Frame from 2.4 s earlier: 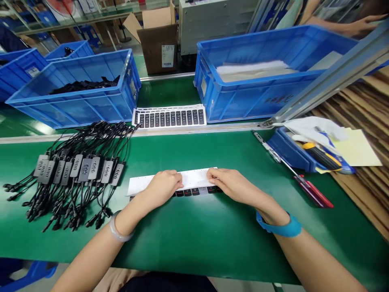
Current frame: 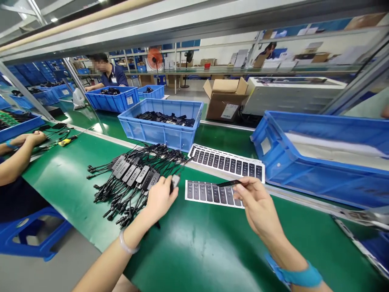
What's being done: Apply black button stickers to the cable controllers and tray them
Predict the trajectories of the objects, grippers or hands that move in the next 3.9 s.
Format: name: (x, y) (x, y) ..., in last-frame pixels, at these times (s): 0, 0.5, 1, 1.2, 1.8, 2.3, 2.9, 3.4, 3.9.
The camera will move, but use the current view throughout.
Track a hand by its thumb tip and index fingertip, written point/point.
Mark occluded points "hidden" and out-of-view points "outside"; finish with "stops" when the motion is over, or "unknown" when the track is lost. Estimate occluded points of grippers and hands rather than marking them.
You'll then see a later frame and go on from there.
black cable controller: (174, 183) (184, 186) stops
black button sticker: (229, 183) (196, 180) (189, 185) (188, 186) stops
left hand: (176, 188)/(176, 178) (194, 196)/(189, 180) (194, 196)/(193, 181) (195, 195)/(193, 180) (194, 196)/(193, 179) (194, 194)/(193, 179) (193, 192)/(193, 179) (193, 193)/(193, 181) (193, 194)/(193, 183)
right hand: (238, 184)/(239, 182) (198, 171)/(201, 170) (188, 178)/(191, 176) (188, 178)/(191, 177) (188, 179)/(191, 178) (187, 180)/(190, 178) (188, 179)/(190, 178) (188, 179)/(190, 178) (187, 180)/(194, 174)

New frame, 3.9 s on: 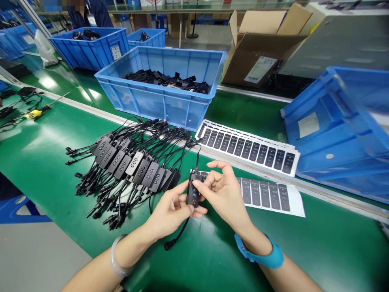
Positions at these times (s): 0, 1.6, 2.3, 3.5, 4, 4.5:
white sheet of black button stickers: (249, 193) (241, 193) (242, 188) stops
black cable controller: (194, 190) outside hidden (373, 233) stops
black cable controller: (172, 180) (172, 180) (168, 178) (194, 187) stops
black button sticker: hidden (277, 199) (341, 191) (195, 189) stops
left hand: (204, 206)/(202, 182) (200, 209)/(203, 192) (180, 196)/(180, 179) (203, 206)/(201, 183) stops
right hand: (195, 180)/(204, 169) (371, 213)/(368, 204) (374, 195)/(379, 199) (193, 179)/(197, 176) stops

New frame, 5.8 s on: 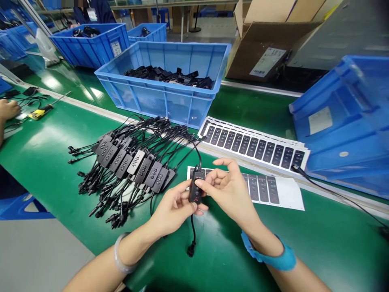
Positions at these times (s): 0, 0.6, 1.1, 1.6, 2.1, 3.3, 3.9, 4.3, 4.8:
white sheet of black button stickers: (249, 188) (249, 188) (249, 188) (239, 194) (241, 192) (247, 193) stops
black cable controller: (196, 187) (195, 185) (203, 185) outside hidden hidden hidden hidden hidden
black cable controller: (160, 180) (160, 180) (160, 180) (160, 180) (160, 180) (155, 178) (183, 181) (192, 187) (191, 187)
black button sticker: (274, 190) (274, 190) (274, 190) (274, 190) (294, 199) (206, 169) (200, 184) (192, 188) (193, 188)
left hand: (207, 204)/(205, 184) (204, 194)/(205, 196) (204, 197)/(206, 192) (197, 204)/(203, 194) (198, 208)/(204, 195) (153, 183)/(153, 181) (192, 199)/(189, 177) (201, 205)/(197, 184) (201, 205)/(198, 183)
right hand: (196, 180)/(210, 166) (200, 174)/(190, 169) (208, 177)/(201, 163) (361, 215)/(370, 202) (303, 191)/(302, 194) (219, 164)/(221, 166) (202, 172)/(208, 173) (193, 176)/(199, 174) (192, 176)/(198, 174)

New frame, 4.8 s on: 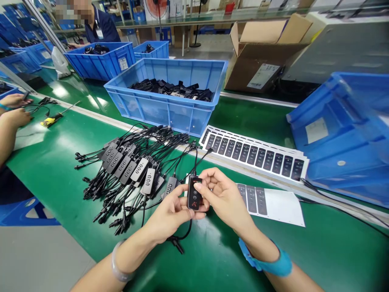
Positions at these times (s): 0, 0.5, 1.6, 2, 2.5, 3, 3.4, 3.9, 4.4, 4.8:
white sheet of black button stickers: (249, 200) (249, 200) (249, 200) (249, 200) (249, 200) (242, 197) (234, 196) (244, 193) stops
black cable controller: (194, 193) (194, 193) (195, 194) (195, 193) (201, 191) outside hidden hidden hidden hidden
black cable controller: (170, 187) (170, 187) (170, 187) (170, 187) (170, 187) (170, 187) (170, 187) (161, 183) (179, 185) (200, 194)
black button sticker: (195, 194) (194, 193) (196, 194) (195, 194) (209, 195) hidden hidden hidden hidden hidden
black button sticker: (261, 201) (261, 201) (261, 201) (261, 201) (261, 201) (261, 201) (263, 202) (299, 179) (208, 187) (199, 196)
left hand: (203, 210)/(200, 190) (203, 209)/(200, 189) (206, 210)/(201, 193) (202, 199)/(204, 204) (194, 192)/(198, 191) (192, 204)/(196, 193) (188, 204)/(196, 196) (168, 191)/(167, 181) (188, 195)/(187, 185) (208, 215)/(208, 198)
right hand: (195, 182)/(200, 181) (194, 183)/(200, 181) (189, 193)/(197, 168) (196, 179)/(188, 177) (205, 178)/(199, 166) (382, 241)/outside (268, 193)/(261, 186) (328, 179)/(328, 181) (219, 177)/(219, 179) (199, 184)/(202, 182)

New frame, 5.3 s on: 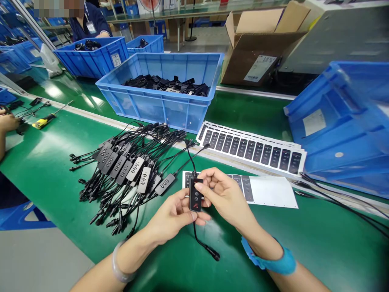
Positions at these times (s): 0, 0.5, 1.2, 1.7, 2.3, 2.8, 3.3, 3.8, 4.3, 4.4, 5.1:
white sheet of black button stickers: (242, 189) (242, 189) (242, 189) (242, 189) (236, 191) (232, 193) (241, 194) stops
black cable controller: (195, 195) (195, 194) (197, 193) (195, 197) outside outside hidden hidden hidden hidden hidden
black cable controller: (165, 184) (165, 184) (165, 184) (165, 184) (165, 184) (165, 184) (165, 189) (175, 182) (186, 187) stops
black button sticker: (247, 189) (247, 189) (247, 189) (247, 189) (247, 189) (248, 195) (255, 160) (201, 183) (190, 189) stops
left hand: (206, 214)/(206, 194) (207, 210)/(207, 195) (211, 217)/(207, 204) (200, 197)/(202, 206) (193, 210)/(202, 198) (192, 211)/(201, 199) (165, 187)/(165, 186) (189, 198)/(186, 180) (201, 205)/(197, 182) (200, 204)/(198, 181) (199, 203)/(198, 182)
right hand: (195, 183)/(198, 180) (195, 183)/(198, 182) (187, 199)/(188, 175) (192, 190)/(185, 176) (374, 230)/(369, 217) (255, 184)/(252, 184) (281, 160)/(280, 161) (206, 172)/(211, 174) (190, 179)/(194, 177) stops

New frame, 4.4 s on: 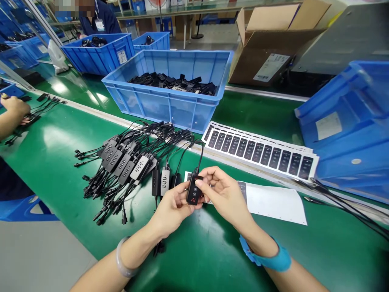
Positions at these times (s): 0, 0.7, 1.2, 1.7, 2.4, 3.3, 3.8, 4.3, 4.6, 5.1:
white sheet of black button stickers: (248, 198) (248, 198) (248, 198) (248, 198) (248, 198) (248, 198) (224, 199) (202, 200) (235, 196) (232, 194)
black cable controller: (194, 189) (194, 189) (195, 188) (196, 187) (197, 188) (196, 192) (213, 203) (233, 216) (387, 267) hidden
black button sticker: (196, 190) (195, 190) (196, 189) (196, 189) (197, 189) (197, 191) (213, 199) (232, 209) (377, 258) hidden
left hand: (207, 207)/(203, 182) (205, 205)/(204, 183) (204, 206)/(202, 183) (203, 202)/(203, 183) (204, 202)/(204, 183) (208, 209)/(206, 202) unknown
right hand: (196, 180)/(199, 179) (196, 180)/(200, 179) (197, 180)/(201, 179) (197, 180)/(200, 178) (198, 181)/(201, 178) (205, 172)/(194, 177) unknown

